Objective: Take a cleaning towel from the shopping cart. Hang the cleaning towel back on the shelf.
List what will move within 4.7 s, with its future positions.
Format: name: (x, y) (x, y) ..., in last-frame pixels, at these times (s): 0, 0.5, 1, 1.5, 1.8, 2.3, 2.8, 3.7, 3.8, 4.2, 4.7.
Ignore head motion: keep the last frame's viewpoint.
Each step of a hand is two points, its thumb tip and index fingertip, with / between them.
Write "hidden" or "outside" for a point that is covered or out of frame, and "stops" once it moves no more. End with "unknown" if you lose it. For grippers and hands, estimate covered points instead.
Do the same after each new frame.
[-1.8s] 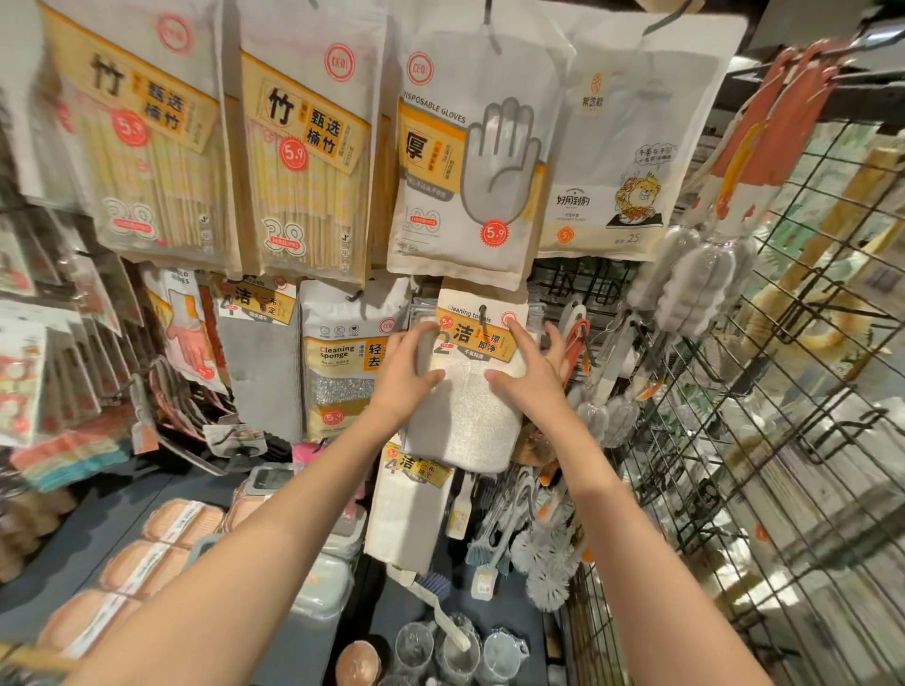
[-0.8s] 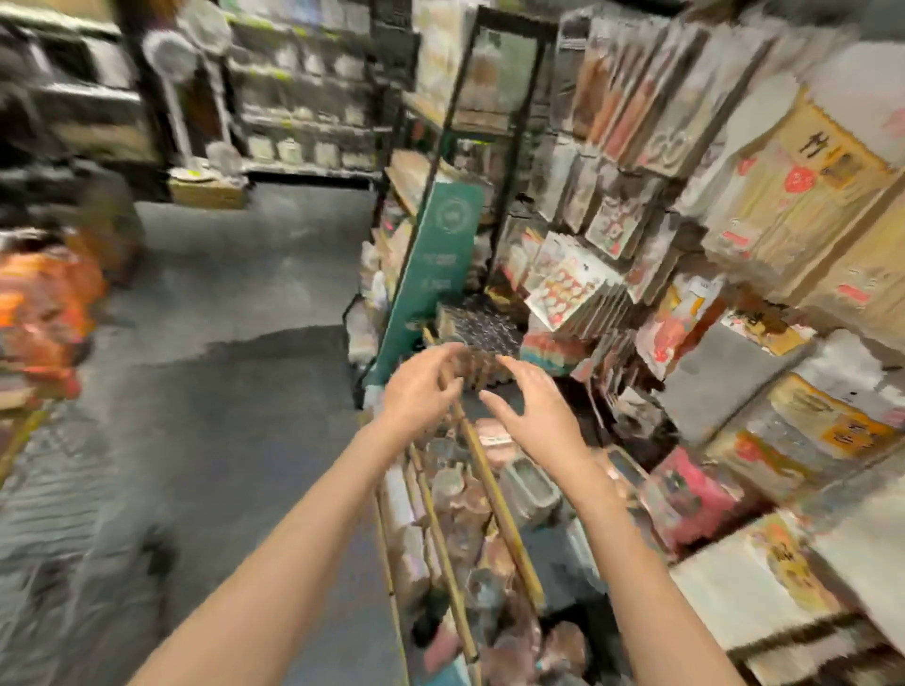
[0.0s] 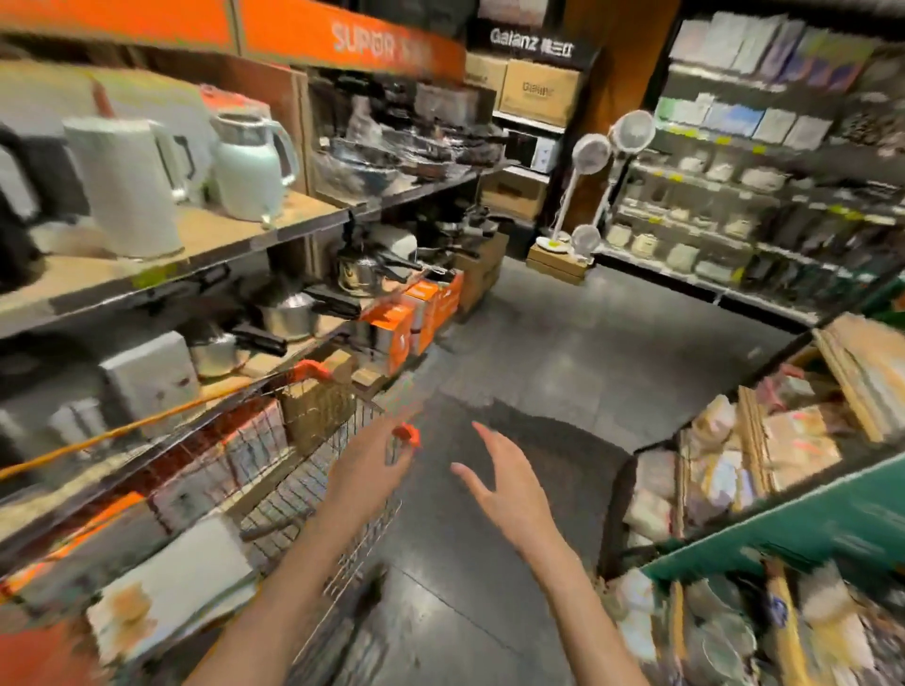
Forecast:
white cleaning towel with yellow label: (172, 590) (172, 590) (172, 590) (172, 590) (176, 592) (184, 592) (185, 592) (91, 514) (76, 496) (48, 445) outside
left hand: (411, 450)/(414, 406) (240, 461)/(213, 445) (167, 578)/(118, 590) (172, 609)/(127, 634) (172, 606)/(124, 640) (175, 609)/(122, 634) (181, 609)/(122, 633) (92, 527)/outside (73, 506)/outside (5, 457)/outside outside
right hand: (454, 460)/(475, 417) (279, 434)/(278, 413) (166, 540)/(159, 518) (157, 574)/(142, 555) (145, 596)/(127, 572) (150, 604)/(132, 583) (146, 598)/(137, 580) (61, 497)/(47, 463) (44, 478)/(29, 438) outside unknown

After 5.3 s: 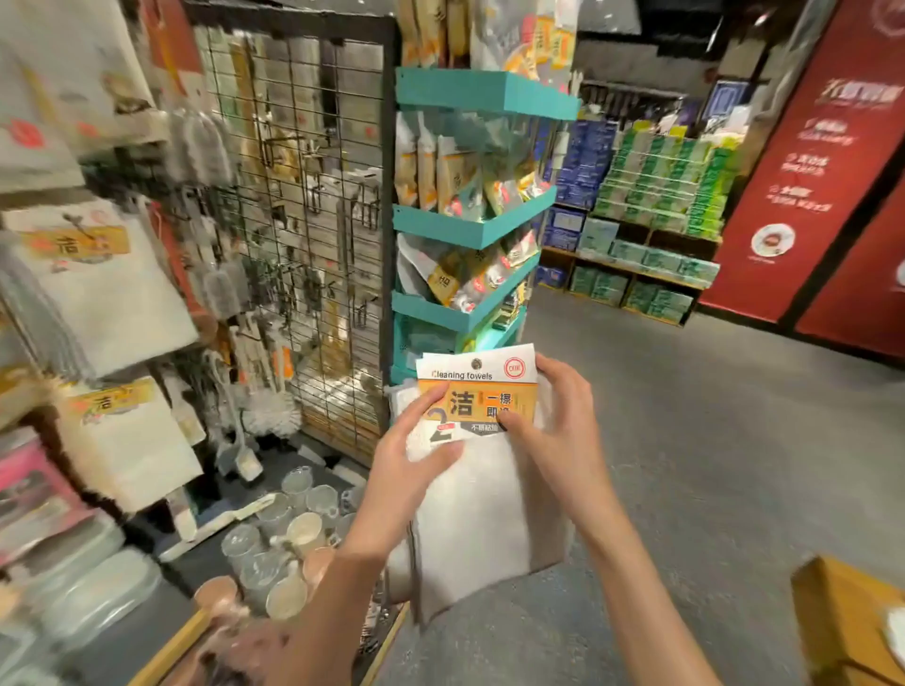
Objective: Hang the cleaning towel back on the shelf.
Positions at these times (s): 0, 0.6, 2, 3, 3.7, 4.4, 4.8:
white cleaning towel with yellow label: (484, 481) (337, 332) (163, 294) (124, 269) (115, 250) (104, 222) (104, 222)
white cleaning towel with yellow label: hidden hidden (116, 366) (129, 362) (119, 361) (119, 389) (88, 403)
left hand: (464, 449)/(457, 387) (323, 338)/(278, 297) (87, 311)/(57, 292) (58, 332)/(26, 313) (48, 342)/(14, 321) (34, 377)/outside outside
right hand: (497, 413)/(522, 359) (340, 298)/(361, 284) (148, 255)/(155, 238) (116, 237)/(104, 228) (104, 246)/(88, 222) (79, 304)/(63, 295) (59, 314)/(40, 318)

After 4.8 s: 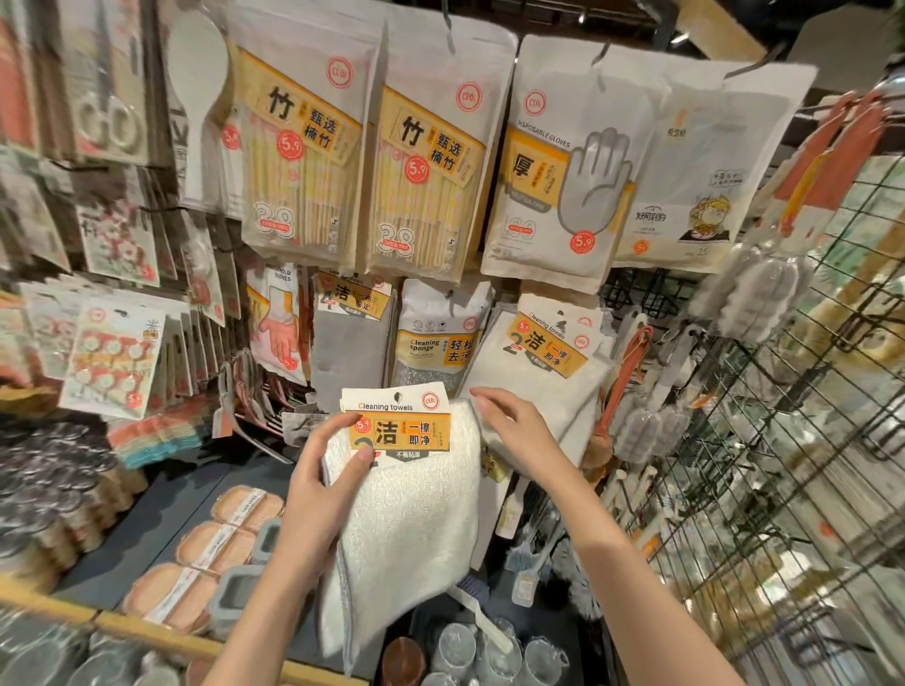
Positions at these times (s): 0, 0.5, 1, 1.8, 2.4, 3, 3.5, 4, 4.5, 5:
white cleaning towel with yellow label: (403, 509) (411, 500) (434, 496) (479, 468) (533, 410) (538, 395) (542, 381) (541, 384) (559, 370) (559, 370)
white cleaning towel with yellow label: hidden hidden hidden (404, 503) (444, 493) (440, 484) (426, 479) (424, 486) (428, 499) (433, 509)
left hand: (372, 449)/(364, 416) (384, 453)/(364, 400) (410, 452)/(381, 412) (408, 425)/(399, 403) (420, 418)/(412, 394) (405, 422)/(396, 399) (381, 417)/(368, 395) (381, 426)/(366, 403) (386, 445)/(374, 414) (389, 448)/(373, 422)
right hand: (477, 401)/(469, 391) (439, 430)/(451, 388) (451, 430)/(481, 401) (513, 404)/(535, 384) (581, 357)/(602, 347) (576, 350)/(574, 337) (565, 358)/(576, 330) (553, 369)/(567, 341) (456, 421)/(465, 388) (455, 435)/(468, 392)

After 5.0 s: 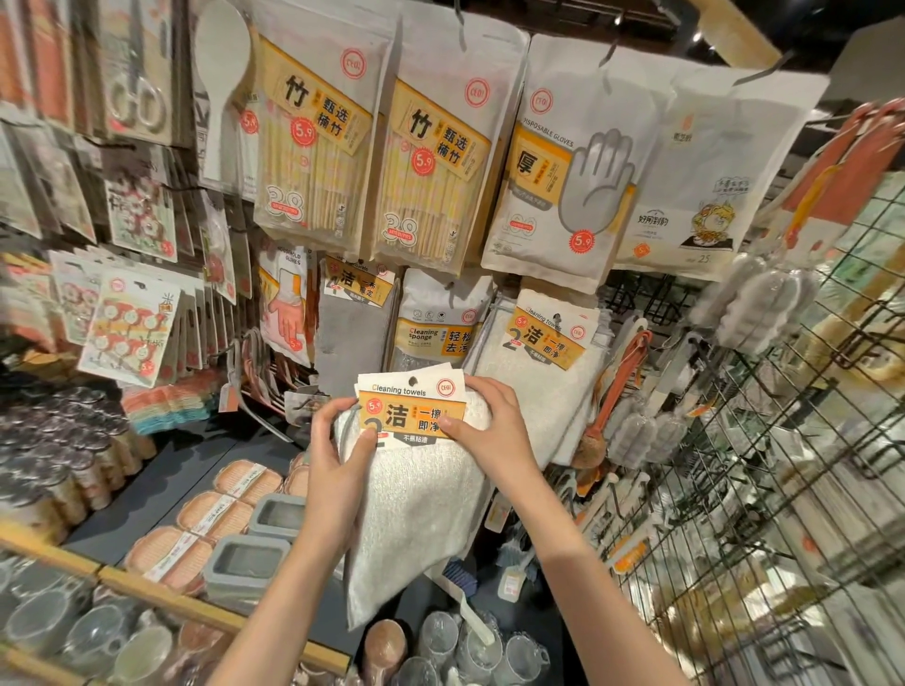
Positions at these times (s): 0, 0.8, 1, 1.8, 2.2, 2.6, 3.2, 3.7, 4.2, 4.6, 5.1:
white cleaning towel with yellow label: (413, 488) (445, 491) (456, 487) (505, 435) (527, 407) (533, 389) (541, 394) (550, 377) (550, 378) (558, 379) (592, 368)
white cleaning towel with yellow label: hidden hidden hidden (411, 464) (431, 457) (433, 453) (434, 449) (436, 451) (442, 464) (452, 473) (446, 491)
left hand: (375, 426)/(362, 400) (403, 435)/(385, 399) (403, 426)/(382, 401) (399, 425)/(388, 390) (410, 412)/(398, 382) (402, 410)/(388, 380) (396, 414)/(383, 385) (392, 415)/(380, 384) (402, 428)/(387, 395) (414, 435)/(391, 401) (415, 450)/(386, 413)
right hand: (441, 420)/(458, 380) (470, 417)/(504, 396) (481, 414)/(514, 395) (535, 383)/(558, 363) (565, 359)/(586, 343) (569, 346)/(591, 331) (578, 350)/(595, 335) (568, 354)/(572, 332) (556, 371)/(574, 335) (557, 377)/(568, 349) (470, 428)/(487, 382)

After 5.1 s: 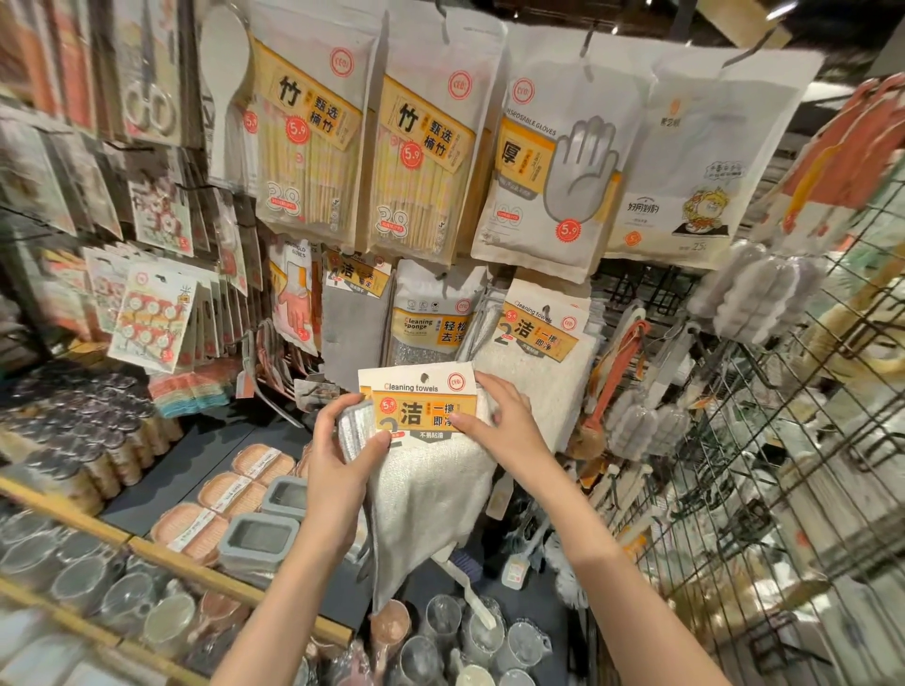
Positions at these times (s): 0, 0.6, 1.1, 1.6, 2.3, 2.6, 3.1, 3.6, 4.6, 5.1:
white cleaning towel with yellow label: (424, 471) (461, 492) (473, 470) (507, 423) (529, 382) (531, 372) (531, 369) (532, 361) (545, 286) (545, 286)
white cleaning towel with yellow label: hidden hidden hidden (416, 429) (418, 418) (417, 414) (419, 411) (421, 415) (459, 439) (518, 398)
left hand: (392, 431)/(366, 396) (400, 430)/(372, 398) (412, 416)/(383, 385) (401, 386)/(391, 362) (385, 382)/(377, 357) (381, 376)/(372, 352) (379, 377)/(371, 352) (383, 376)/(372, 351) (421, 395)/(419, 367) (486, 361)/(493, 321)
right hand: (451, 412)/(472, 369) (469, 422)/(490, 378) (485, 415)/(509, 381) (540, 382)/(568, 357) (558, 353)/(581, 333) (564, 346)/(592, 322) (564, 344)/(573, 320) (559, 346)/(573, 323) (487, 394)/(515, 335) (550, 364)/(570, 321)

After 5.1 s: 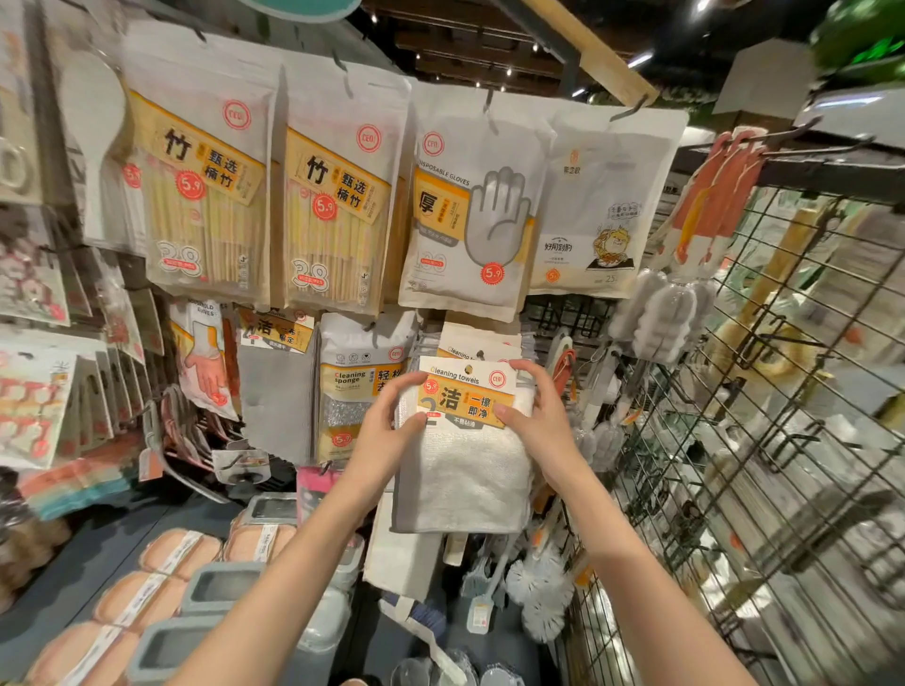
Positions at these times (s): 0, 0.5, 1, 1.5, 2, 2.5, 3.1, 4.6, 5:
white cleaning towel with yellow label: (464, 450) (467, 426) (459, 425) (466, 422) (465, 415) (471, 405) (471, 393) (471, 385) (471, 382)
left hand: (426, 416)/(429, 373) (435, 395)/(445, 355) (435, 388)/(445, 338) (452, 396)/(456, 332) (453, 391)/(455, 329) (455, 379)/(456, 324) (458, 364)/(453, 315) (456, 352)/(447, 327) (447, 401)/(443, 356)
right hand: (491, 409)/(505, 364) (496, 390)/(509, 349) (497, 400)/(513, 358) (488, 407)/(515, 346) (490, 399)/(516, 338) (490, 386)/(515, 329) (491, 371)/(517, 320) (495, 358)/(522, 317) (486, 413)/(514, 364)

